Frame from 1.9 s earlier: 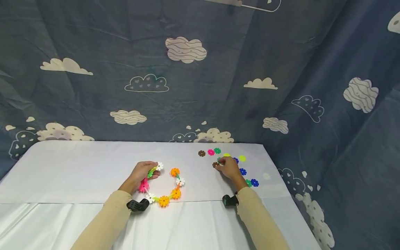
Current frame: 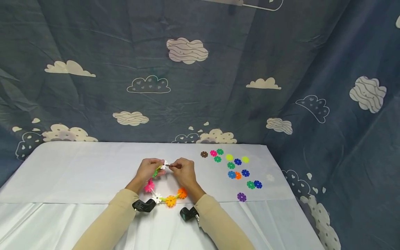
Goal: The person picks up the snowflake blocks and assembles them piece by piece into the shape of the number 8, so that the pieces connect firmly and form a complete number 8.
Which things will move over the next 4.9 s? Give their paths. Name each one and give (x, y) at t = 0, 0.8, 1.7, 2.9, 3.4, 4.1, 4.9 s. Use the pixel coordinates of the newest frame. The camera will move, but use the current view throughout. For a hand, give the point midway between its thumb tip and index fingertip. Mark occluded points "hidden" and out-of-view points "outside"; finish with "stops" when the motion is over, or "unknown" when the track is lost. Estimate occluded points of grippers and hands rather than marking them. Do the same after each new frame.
multicolored snowflake block ring: (167, 184) (166, 183) (166, 183) (160, 181) (159, 176) stops
left hand: (170, 162) (168, 162) (168, 161) (171, 153) (176, 170) (178, 162) (175, 163)
right hand: (176, 166) (181, 169) (180, 166) (183, 171) (185, 171) (184, 173) (207, 154)

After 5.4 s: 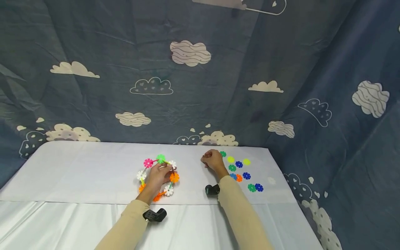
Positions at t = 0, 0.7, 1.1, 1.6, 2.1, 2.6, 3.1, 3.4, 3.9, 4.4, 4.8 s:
brown snowflake block: (204, 158) (176, 155) (173, 157) stops
purple snowflake block: (243, 200) (243, 200) (243, 200) (243, 200) (243, 200) (243, 200) (243, 200) (243, 200) (243, 200) (242, 198) (230, 188)
right hand: (209, 156) (181, 152) (177, 154) (176, 155) (176, 155) (177, 157) (178, 157) (197, 160) (238, 188) (247, 197) (234, 185)

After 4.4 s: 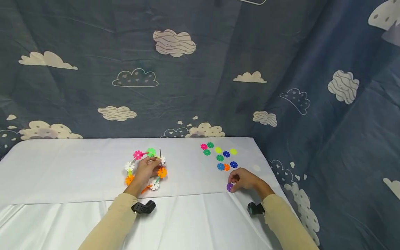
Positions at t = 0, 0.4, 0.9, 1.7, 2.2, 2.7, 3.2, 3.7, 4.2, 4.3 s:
purple snowflake block: (230, 187) (218, 177) (184, 151) (164, 145) (163, 146) (162, 148) (163, 150) stops
right hand: (234, 185) (222, 175) (190, 149) (170, 143) (168, 144) (168, 146) (168, 148) stops

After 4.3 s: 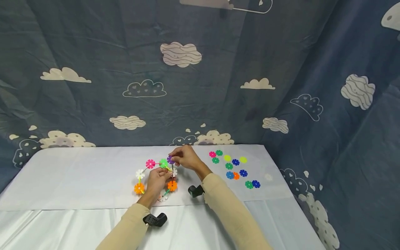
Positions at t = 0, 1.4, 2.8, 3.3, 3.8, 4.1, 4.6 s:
brown snowflake block: (173, 167) (169, 163) (168, 161) stops
purple snowflake block: (171, 160) (168, 155) (166, 153) stops
light blue snowflake block: hidden hidden (229, 175) (229, 173) (214, 167) (194, 153) (173, 145)
left hand: (178, 171) (168, 153) stops
right hand: (176, 157) (175, 153) (228, 165) (234, 173) (220, 164) (200, 150) (180, 142)

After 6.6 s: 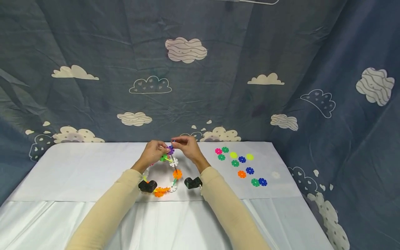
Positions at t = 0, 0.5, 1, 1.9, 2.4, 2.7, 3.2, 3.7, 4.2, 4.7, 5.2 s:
purple snowflake block: (171, 150) (170, 151) (168, 150) (163, 149) stops
light blue snowflake block: (172, 144) (171, 146) (168, 146) (162, 141) stops
green snowflake block: (221, 157) (221, 157) (221, 157) (221, 157) (221, 156) (221, 156) (209, 148) (173, 134) (162, 133) (161, 136) (161, 136)
left hand: (175, 149) (174, 151) (174, 148) (170, 144) (169, 142) stops
right hand: (178, 141) (177, 142) (176, 142) (210, 145) (226, 155) (226, 155) (215, 147) (180, 131) (170, 130) stops

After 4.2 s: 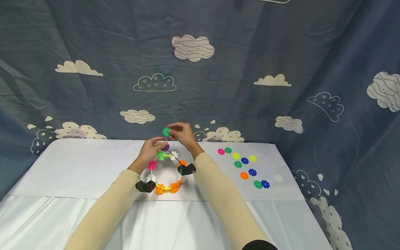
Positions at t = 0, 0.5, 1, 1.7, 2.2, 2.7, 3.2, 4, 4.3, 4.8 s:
orange snowflake block: (244, 176) (244, 176) (244, 176) (244, 176) (244, 176) (245, 175) (244, 170) (198, 146) (184, 137) (172, 131)
right hand: (173, 130) (171, 132) (172, 132) (203, 142) (248, 170) (250, 173) (247, 170) (201, 146) (188, 136) (177, 126)

